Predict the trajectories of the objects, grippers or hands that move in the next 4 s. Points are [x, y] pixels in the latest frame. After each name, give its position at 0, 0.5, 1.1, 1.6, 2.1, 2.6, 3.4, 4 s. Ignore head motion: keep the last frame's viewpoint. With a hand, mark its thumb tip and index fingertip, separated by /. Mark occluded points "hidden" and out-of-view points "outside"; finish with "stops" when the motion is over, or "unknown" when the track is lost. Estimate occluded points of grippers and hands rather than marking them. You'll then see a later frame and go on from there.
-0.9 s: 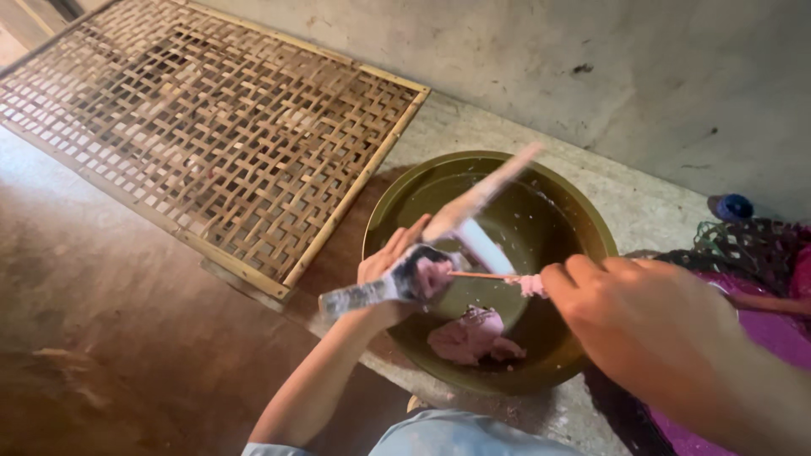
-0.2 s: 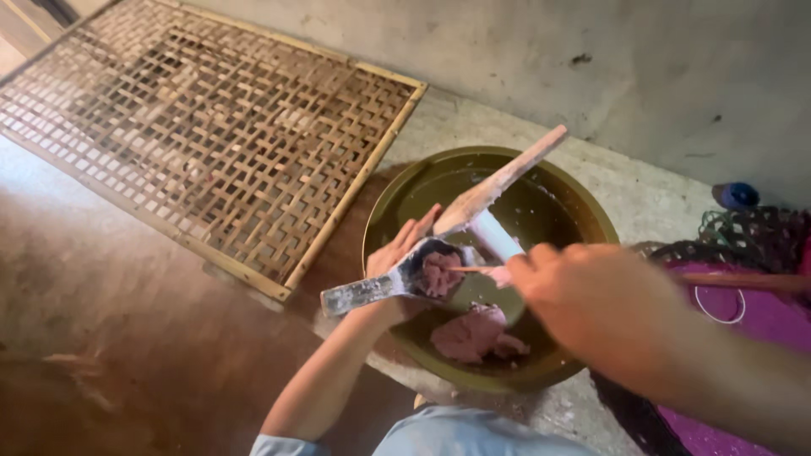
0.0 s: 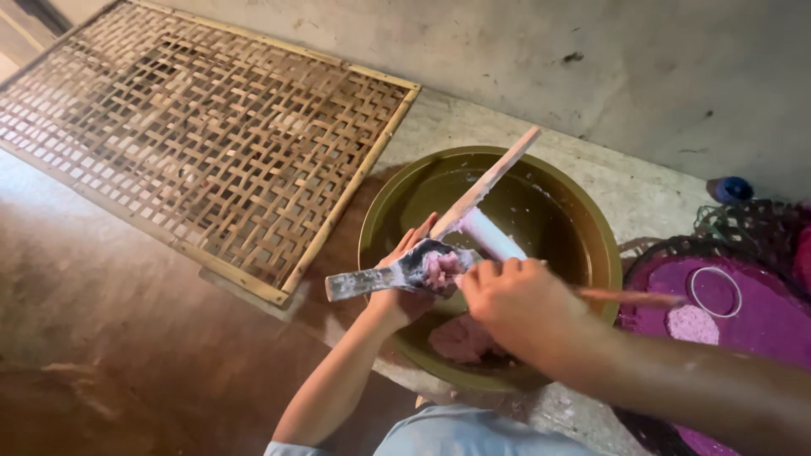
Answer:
metal and wood dough press: [437, 257] [403, 214] [376, 193] [671, 367] outside outside outside [801, 394]
long wooden spatula: [564, 290] [469, 299] [496, 291] [498, 304] stops
round black basket tray with purple mesh: [735, 342] [735, 342] [735, 342] [735, 342] [735, 342] [749, 378] [699, 350] [781, 354]
left hand: [445, 273]/[445, 245] [412, 226]/[398, 204] [401, 207]/[368, 182] [614, 424]/[643, 396] outside [794, 455]/outside [645, 405]/[597, 364] [720, 262]/[767, 251]
right hand: [488, 285]/[486, 273] [480, 314]/[469, 275] [521, 319]/[503, 280] outside/[777, 267] outside outside outside outside

